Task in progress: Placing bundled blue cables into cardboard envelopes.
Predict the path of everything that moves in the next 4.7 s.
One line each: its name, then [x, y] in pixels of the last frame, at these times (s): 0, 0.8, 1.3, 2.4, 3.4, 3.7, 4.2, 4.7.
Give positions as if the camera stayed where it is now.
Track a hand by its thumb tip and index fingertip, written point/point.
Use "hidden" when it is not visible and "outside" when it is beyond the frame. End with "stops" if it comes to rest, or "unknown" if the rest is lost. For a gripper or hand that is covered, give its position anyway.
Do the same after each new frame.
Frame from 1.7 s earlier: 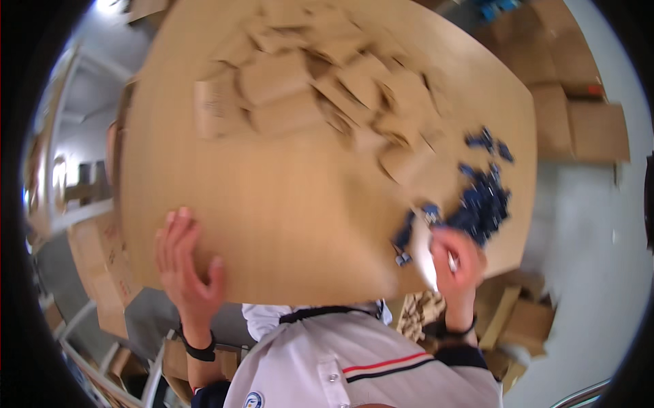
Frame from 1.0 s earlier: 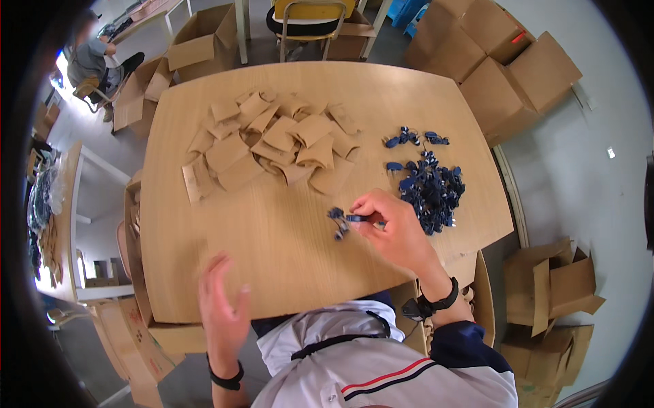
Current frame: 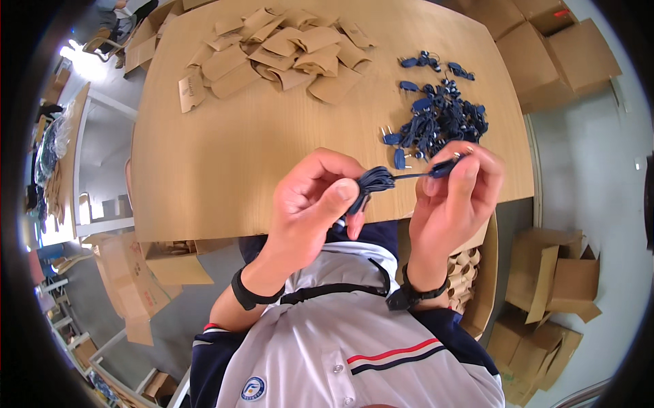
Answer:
bundled blue earphone cable: [376, 182] [350, 187] [357, 181] [448, 126] [340, 214] hidden hidden hidden
brown cardboard envelope: [191, 92] [191, 92] [191, 92] [196, 132] [325, 217] [312, 219] [302, 211] [335, 145]
left hand: [350, 178]/[357, 175] [326, 175]/[325, 154] [338, 198]/[333, 197] [178, 144]/[189, 119] [373, 230]/[371, 197] [356, 230]/[355, 218] [327, 227]/[337, 208] [316, 148]/[327, 119]
right hand: [459, 162]/[460, 156] [357, 205]/[349, 168] [356, 199]/[348, 172] [449, 131]/[468, 96] [354, 214]/[346, 206] [335, 220]/[317, 211] [325, 232]/[324, 204] [346, 177]/[356, 156]

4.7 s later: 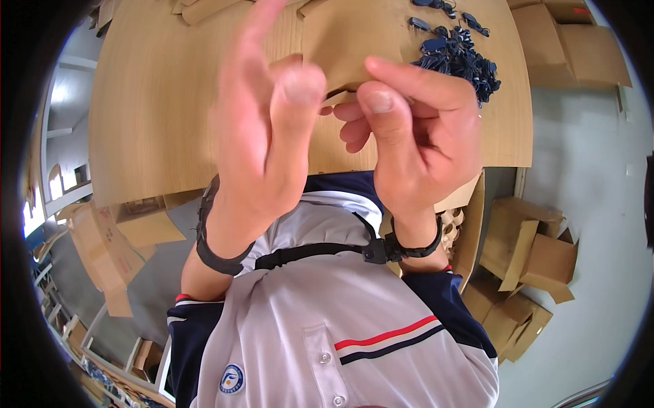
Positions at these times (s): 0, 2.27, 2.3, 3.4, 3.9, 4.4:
brown cardboard envelope: [342, 56] [403, 114] [404, 102] [383, 102] [352, 114] [378, 240]
left hand: [315, 55]/[329, 30] [344, 152]/[320, 42] [356, 154]/[339, 69] [373, 87]/[391, 78] [329, 101]/[350, 92] [388, 213]/[399, 212]
right hand: [353, 103]/[371, 75] [337, 142]/[324, 88] [340, 142]/[327, 84] [397, 112]/[406, 100] [366, 125]/[368, 83] [386, 275]/[345, 242]

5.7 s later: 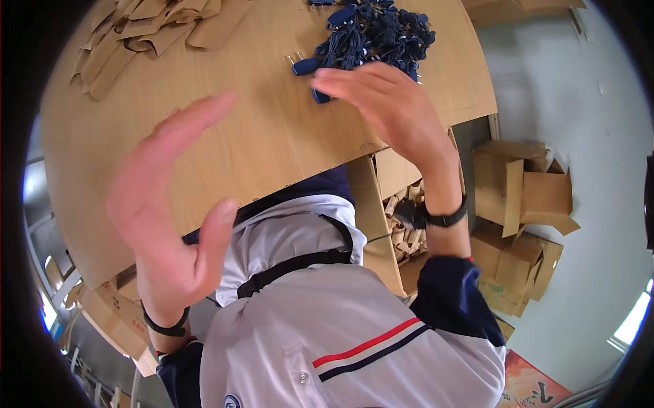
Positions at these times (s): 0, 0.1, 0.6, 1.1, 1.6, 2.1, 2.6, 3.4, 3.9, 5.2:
bundled blue earphone cable: hidden hidden [439, 27] [316, 83] [331, 112] [295, 85] [298, 89] [385, 27] outside hidden
brown cardboard envelope: [220, 28] [220, 28] [220, 28] [220, 28] [220, 28] [220, 28] [220, 28] [225, 50] [270, 120] [239, 194]
left hand: [227, 197]/[200, 108] [233, 195]/[211, 106] [373, 80]/[369, 23] [290, 48]/[300, 17] [296, 145]/[270, 145] [277, 111]/[268, 135] [275, 99]/[262, 145] [192, 51]/[224, 27] [287, 138]/[293, 97] [268, 202]/[278, 183]
right hand: [380, 101]/[358, 79] [351, 96]/[316, 80] [552, 90]/[535, 31] [313, 113]/[313, 48] [334, 120]/[321, 65] [292, 94]/[278, 71] [283, 114]/[273, 90] [390, 22]/outside [413, 3]/outside [254, 199]/[229, 169]

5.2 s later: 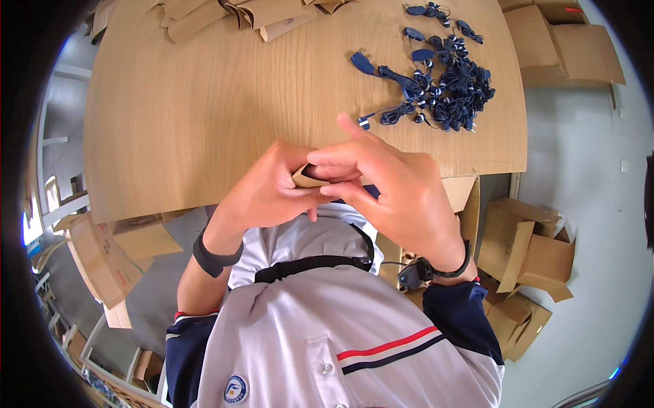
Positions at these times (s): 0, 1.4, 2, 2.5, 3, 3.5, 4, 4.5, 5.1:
brown cardboard envelope: [310, 177] [377, 173] [380, 168] [408, 116] [354, 165] [372, 113] [371, 123] [382, 256] [437, 192]
left hand: [333, 193]/[345, 179] [356, 195]/[321, 137] [375, 164]/[366, 96] [373, 158]/[378, 152] [320, 164]/[349, 129] [365, 90]/[374, 84] [357, 116]/[375, 89] [390, 242]/[399, 238] [391, 224]/[453, 176]
right hand: [332, 185]/[325, 150] [352, 221]/[306, 178] [327, 167]/[339, 128] [365, 146]/[354, 88] [373, 132]/[371, 115] [378, 117]/[382, 98] [385, 129]/[394, 93] [386, 282]/[322, 223] [451, 209]/[411, 147]

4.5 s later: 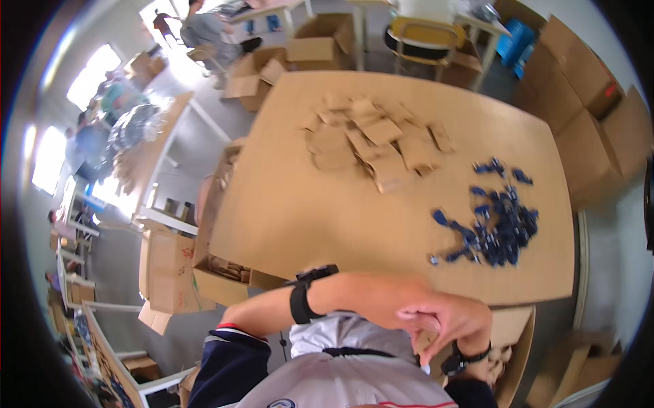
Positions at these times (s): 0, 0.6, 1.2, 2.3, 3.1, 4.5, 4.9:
brown cardboard envelope: [424, 342] [470, 303] hidden hidden hidden hidden hidden
bundled blue earphone cable: [462, 231] [462, 231] [462, 231] [439, 263] [456, 255] [482, 265] [420, 274]
left hand: [431, 330]/[437, 329] [435, 324]/[476, 291] [372, 284]/[396, 239] [456, 234]/[458, 217] [434, 272]/[425, 268] [443, 300]/[450, 275] [437, 293]/[442, 281]
right hand: [423, 365]/[392, 315] [473, 312]/[458, 275] [530, 305]/[543, 299] [464, 271]/[472, 248] [451, 259]/[451, 246] [496, 270]/[490, 228] [440, 275]/[429, 264]

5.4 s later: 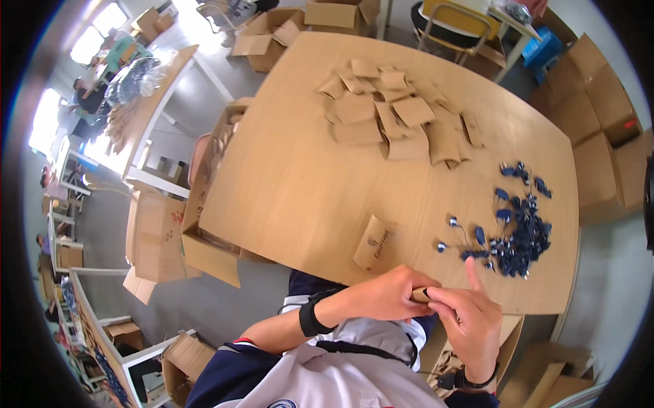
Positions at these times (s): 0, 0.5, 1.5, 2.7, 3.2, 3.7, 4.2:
brown cardboard envelope: [421, 295] [431, 266] [475, 288] [460, 327] [496, 274] [470, 286] [441, 280]
left hand: [427, 308]/[437, 300] [441, 280]/[454, 273] [432, 324]/[444, 310] [459, 325]/[479, 266] [458, 281]/[484, 277] [424, 286]/[461, 270] [438, 301]/[437, 271]
right hand: [441, 298]/[438, 286] [460, 303]/[480, 281] [471, 314]/[463, 249] [425, 323]/[437, 295] [463, 283]/[472, 244] [434, 288]/[449, 258] [416, 281]/[436, 253]

